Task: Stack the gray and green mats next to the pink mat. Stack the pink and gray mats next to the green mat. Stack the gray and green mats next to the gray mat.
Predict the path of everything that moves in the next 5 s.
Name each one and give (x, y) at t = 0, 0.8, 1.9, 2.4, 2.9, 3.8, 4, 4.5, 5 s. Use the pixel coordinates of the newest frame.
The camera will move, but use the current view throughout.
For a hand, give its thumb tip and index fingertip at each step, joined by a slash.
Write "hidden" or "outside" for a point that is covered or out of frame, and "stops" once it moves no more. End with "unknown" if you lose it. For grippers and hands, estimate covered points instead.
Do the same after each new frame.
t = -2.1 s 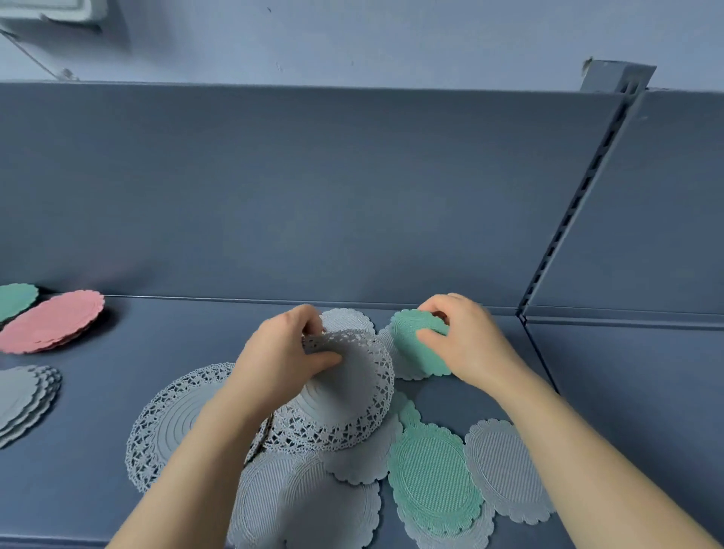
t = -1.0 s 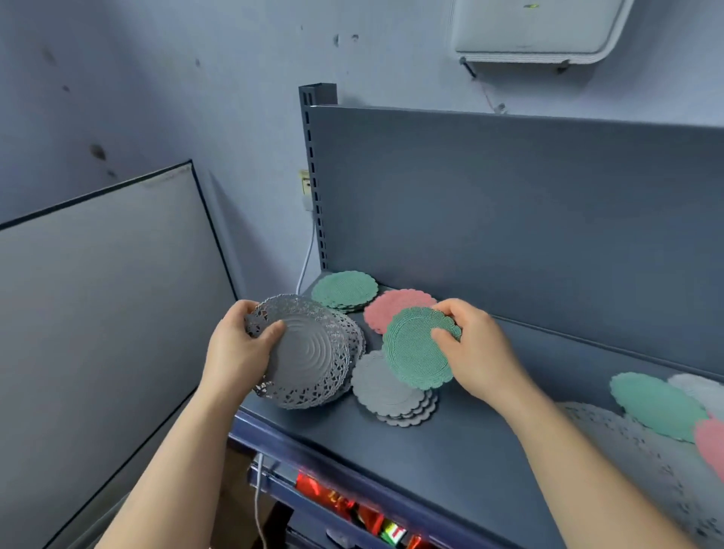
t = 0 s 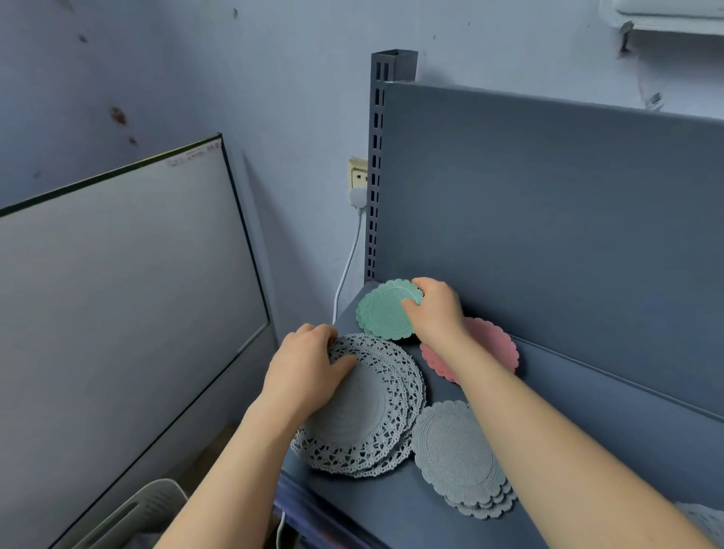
large gray lace mat: (348, 404) (333, 382) stops
pink scalloped mat: outside outside outside outside outside (469, 346) stops
small gray scalloped mat: outside outside outside outside outside (549, 416) (509, 433) (470, 453) (470, 453)
left hand: (357, 349)/(338, 327) (610, 499)/(592, 468) outside outside outside (456, 336)/(448, 318) (451, 327)/(444, 321) (470, 385)/(467, 376) outside
right hand: (411, 300)/(414, 284) (682, 505)/(687, 483) outside outside outside (564, 413)/(562, 382) (522, 426)/(518, 392) (511, 435)/(524, 398) outside

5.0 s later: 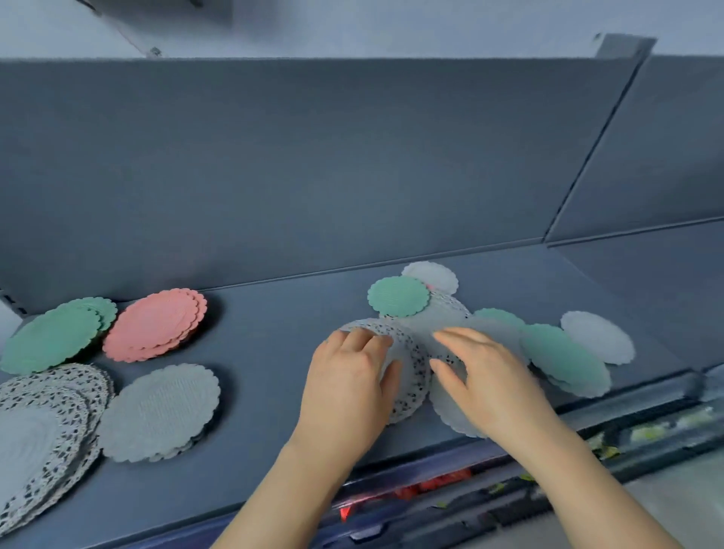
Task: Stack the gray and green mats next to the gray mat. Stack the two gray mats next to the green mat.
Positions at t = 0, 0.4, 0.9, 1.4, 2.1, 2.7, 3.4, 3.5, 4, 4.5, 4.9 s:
small gray scalloped mat: (496, 334) (496, 334) (491, 342) (376, 339) (167, 401) stops
green scalloped mat: (562, 355) (562, 355) (562, 351) (468, 318) (209, 316) (71, 312) (70, 327) stops
left hand: (394, 363)/(387, 358) (511, 343)/(488, 304) (504, 345)/(479, 322) (375, 333)/(360, 334) (143, 394)/(136, 360) (41, 377)/(29, 370) (73, 355)/(64, 354) (116, 342)/(109, 342) (406, 365)/(394, 362) (559, 358)/(527, 333) (572, 360)/(534, 326)
right hand: (432, 354)/(428, 327) (571, 357)/(551, 319) (559, 345)/(535, 314) (468, 301)/(473, 297) (230, 297)/(222, 291) (86, 292)/(81, 281) (130, 290)/(144, 283) (177, 288)/(194, 281) (455, 344)/(455, 326) (597, 343)/(593, 310) (596, 341)/(602, 309)

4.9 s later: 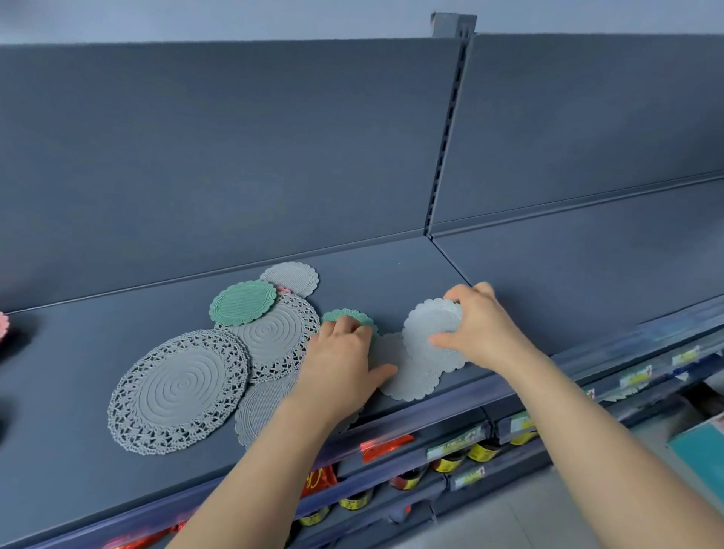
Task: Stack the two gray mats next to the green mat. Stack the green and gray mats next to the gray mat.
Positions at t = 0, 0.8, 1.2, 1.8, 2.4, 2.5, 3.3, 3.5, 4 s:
small gray scalloped mat: (405, 368) (319, 329) (22, 450) outside hidden hidden hidden hidden hidden
small gray scalloped mat: (436, 333) (387, 294) (179, 357) outside outside outside stops
left hand: (396, 360)/(372, 325) (318, 331)/(295, 318) (13, 451)/outside outside outside outside (230, 324)/(210, 301) (244, 329)/(214, 305) (256, 307)/(222, 281)
right hand: (429, 338)/(442, 303) (388, 291)/(398, 285) (183, 348)/(180, 337) outside outside outside (282, 315)/(296, 292) (285, 323)/(303, 298) (290, 320)/(303, 295)

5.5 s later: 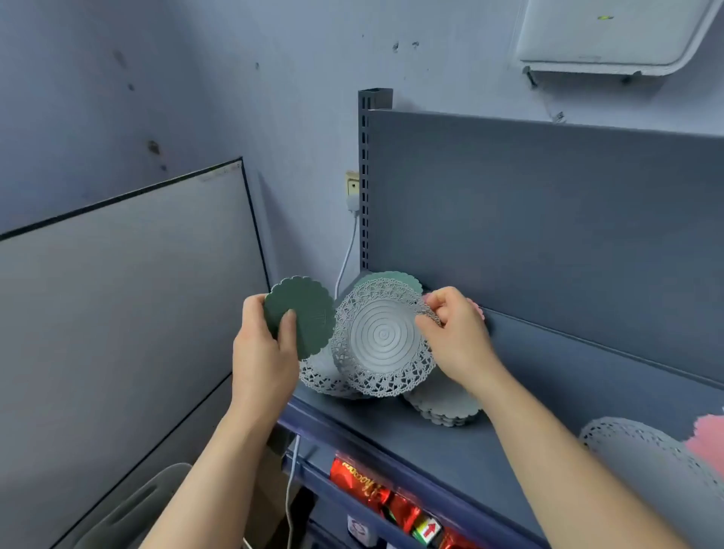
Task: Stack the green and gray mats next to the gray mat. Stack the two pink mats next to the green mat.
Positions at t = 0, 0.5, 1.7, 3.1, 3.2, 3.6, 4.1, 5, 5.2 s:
green scalloped mat: (300, 317) (305, 305) (375, 289) stops
large gray lace mat: (385, 336) (350, 356) (340, 350) stops
pink scalloped mat: hidden hidden (691, 411) outside outside (721, 418) (507, 319) hidden hidden
pink scalloped mat: hidden hidden outside outside outside outside (625, 348) (454, 306) (462, 313)
left hand: (287, 309)/(280, 304) (298, 290)/(288, 280) (441, 342)/(440, 342) outside outside (667, 416)/(672, 427) (484, 318)/(486, 304) (423, 293)/(422, 287) (432, 295)/(434, 290)
right hand: (420, 313)/(424, 308) (370, 336)/(390, 319) (484, 353)/(494, 330) outside outside outside (635, 351)/(622, 342) (471, 307)/(471, 289) (473, 303)/(483, 285)

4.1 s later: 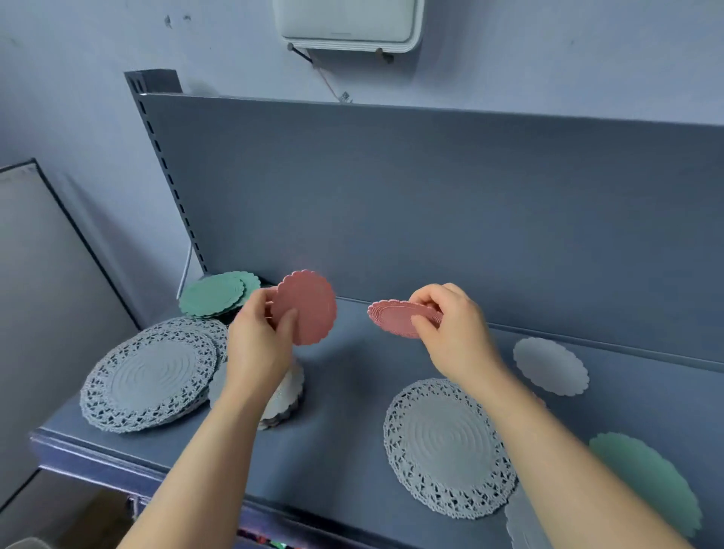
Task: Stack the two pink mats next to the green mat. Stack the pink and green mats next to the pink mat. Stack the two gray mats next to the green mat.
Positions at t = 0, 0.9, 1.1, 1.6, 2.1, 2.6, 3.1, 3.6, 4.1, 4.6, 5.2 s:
pink scalloped mat: (403, 317) (281, 300) (288, 306) (288, 306) (288, 306) (288, 306) (288, 306) (288, 306) hidden hidden hidden
pink scalloped mat: (523, 426) (523, 426) (523, 426) (523, 426) (523, 426) (527, 420) (456, 333) (266, 304) (278, 308) stops
green scalloped mat: (647, 481) (647, 481) (647, 481) (647, 481) (647, 481) (652, 463) (550, 361) (353, 309) (315, 284) (225, 282) (219, 290)
left hand: (292, 309)/(290, 295) (244, 291)/(247, 285) (251, 293)/(257, 286) (428, 347)/(426, 333) (552, 424)/(524, 375) (543, 415)/(532, 383) (444, 321)/(442, 321) (244, 295)/(246, 284) (265, 281)/(262, 265) (198, 279)/(194, 269) (244, 305)/(245, 299)
right hand: (421, 316)/(408, 311) (304, 297)/(306, 278) (303, 293)/(317, 272) (474, 356)/(483, 333) (614, 449)/(614, 400) (632, 436)/(651, 429) (560, 348)/(562, 344) (364, 301)/(364, 296) (326, 279)/(324, 274) (238, 276)/(252, 262) (281, 304)/(292, 284)

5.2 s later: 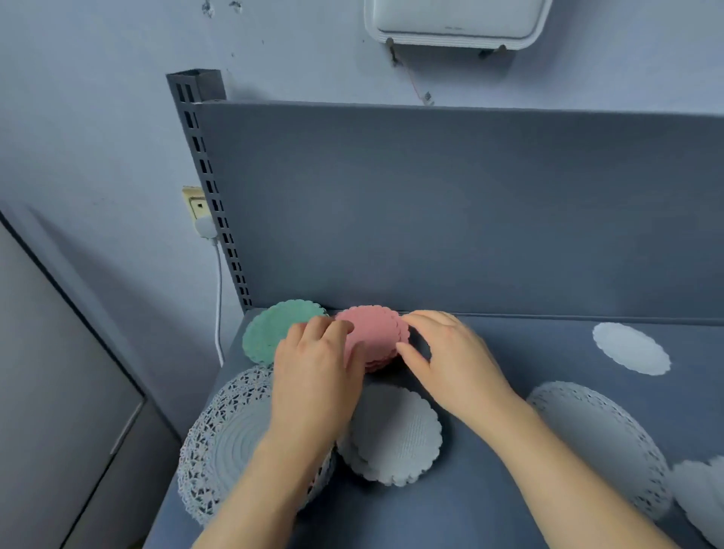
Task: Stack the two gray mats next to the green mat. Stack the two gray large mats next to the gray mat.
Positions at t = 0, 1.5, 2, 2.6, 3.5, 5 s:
small gray scalloped mat: hidden outside (601, 436) (388, 423) hidden hidden
small gray scalloped mat: hidden outside outside (457, 390) (397, 418) (397, 418)
large gray lace mat: (600, 447) (600, 447) (600, 447) (600, 447) (600, 447) (580, 429)
left hand: (355, 346)/(347, 337) outside/(694, 461) (583, 424)/(573, 440) (377, 404)/(349, 385) (562, 436)/(520, 398) (570, 415)/(563, 406)
right hand: (400, 338)/(398, 312) outside outside (471, 381)/(465, 365) (597, 426)/(588, 373) (635, 460)/(604, 384)

